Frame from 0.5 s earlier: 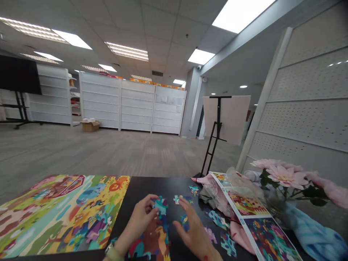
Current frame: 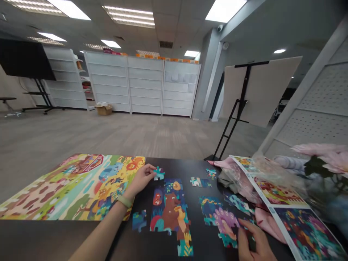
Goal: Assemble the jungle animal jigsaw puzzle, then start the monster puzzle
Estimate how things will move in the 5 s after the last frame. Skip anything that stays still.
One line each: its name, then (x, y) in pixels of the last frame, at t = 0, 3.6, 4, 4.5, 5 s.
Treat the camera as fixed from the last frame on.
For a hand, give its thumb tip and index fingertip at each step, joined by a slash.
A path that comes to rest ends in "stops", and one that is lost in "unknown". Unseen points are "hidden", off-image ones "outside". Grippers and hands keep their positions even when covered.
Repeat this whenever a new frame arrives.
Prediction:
teal puzzle piece: (159, 174) (146, 190) stops
left hand: (157, 171)/(156, 170) (169, 251)/(176, 224) (164, 253)/(177, 240) (164, 251)/(176, 239) (165, 252)/(176, 232)

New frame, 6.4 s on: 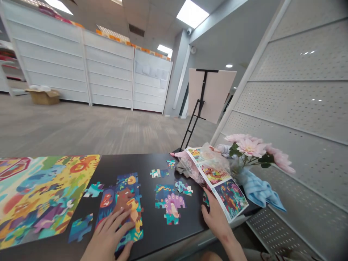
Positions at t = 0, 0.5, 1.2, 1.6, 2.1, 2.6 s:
green and white puzzle piece: (206, 199) (195, 211) (192, 222) (177, 228) (146, 208) (146, 206)
right hand: (204, 203)/(203, 188) (198, 223)/(194, 205) (197, 232)/(192, 218) (176, 235)/(177, 226) (147, 216)/(146, 208) (150, 215)/(146, 210)

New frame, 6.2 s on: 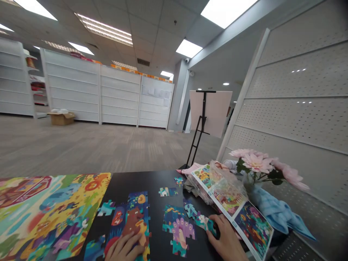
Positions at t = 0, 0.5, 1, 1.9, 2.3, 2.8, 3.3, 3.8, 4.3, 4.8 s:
green and white puzzle piece: (211, 227) (215, 222) (203, 227) (170, 258) (160, 252) (156, 251) (154, 254) (171, 242) (155, 229) (154, 233)
purple and teal puzzle piece with white rabbit: (202, 221) (204, 222) (194, 231) (148, 255) outside outside outside outside outside outside
right hand: (210, 228)/(208, 220) (214, 228)/(214, 220) (207, 237)/(208, 227) (175, 256)/(178, 248) (166, 247)/(166, 236) (164, 246)/(165, 251) (161, 248)/(163, 255) (173, 247)/(174, 234) (158, 228)/(160, 237) (175, 227)/(167, 222)

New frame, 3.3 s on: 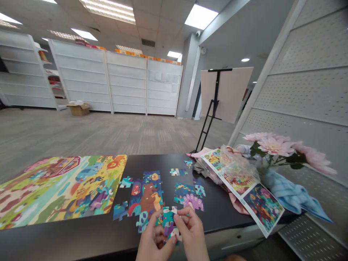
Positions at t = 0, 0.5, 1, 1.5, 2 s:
green and white puzzle piece: (169, 217) (183, 211) (169, 201) (167, 203) (167, 203)
purple and teal puzzle piece with white rabbit: (172, 233) (109, 222) (112, 224) stops
left hand: (175, 233)/(166, 212) (113, 222)/(110, 211) (153, 215)/(159, 205) (156, 214)/(163, 201) (157, 218)/(164, 206)
right hand: (175, 214)/(176, 219) (185, 214)/(185, 205) (171, 200)/(173, 207) (186, 200)/(179, 196) (186, 207)/(182, 197)

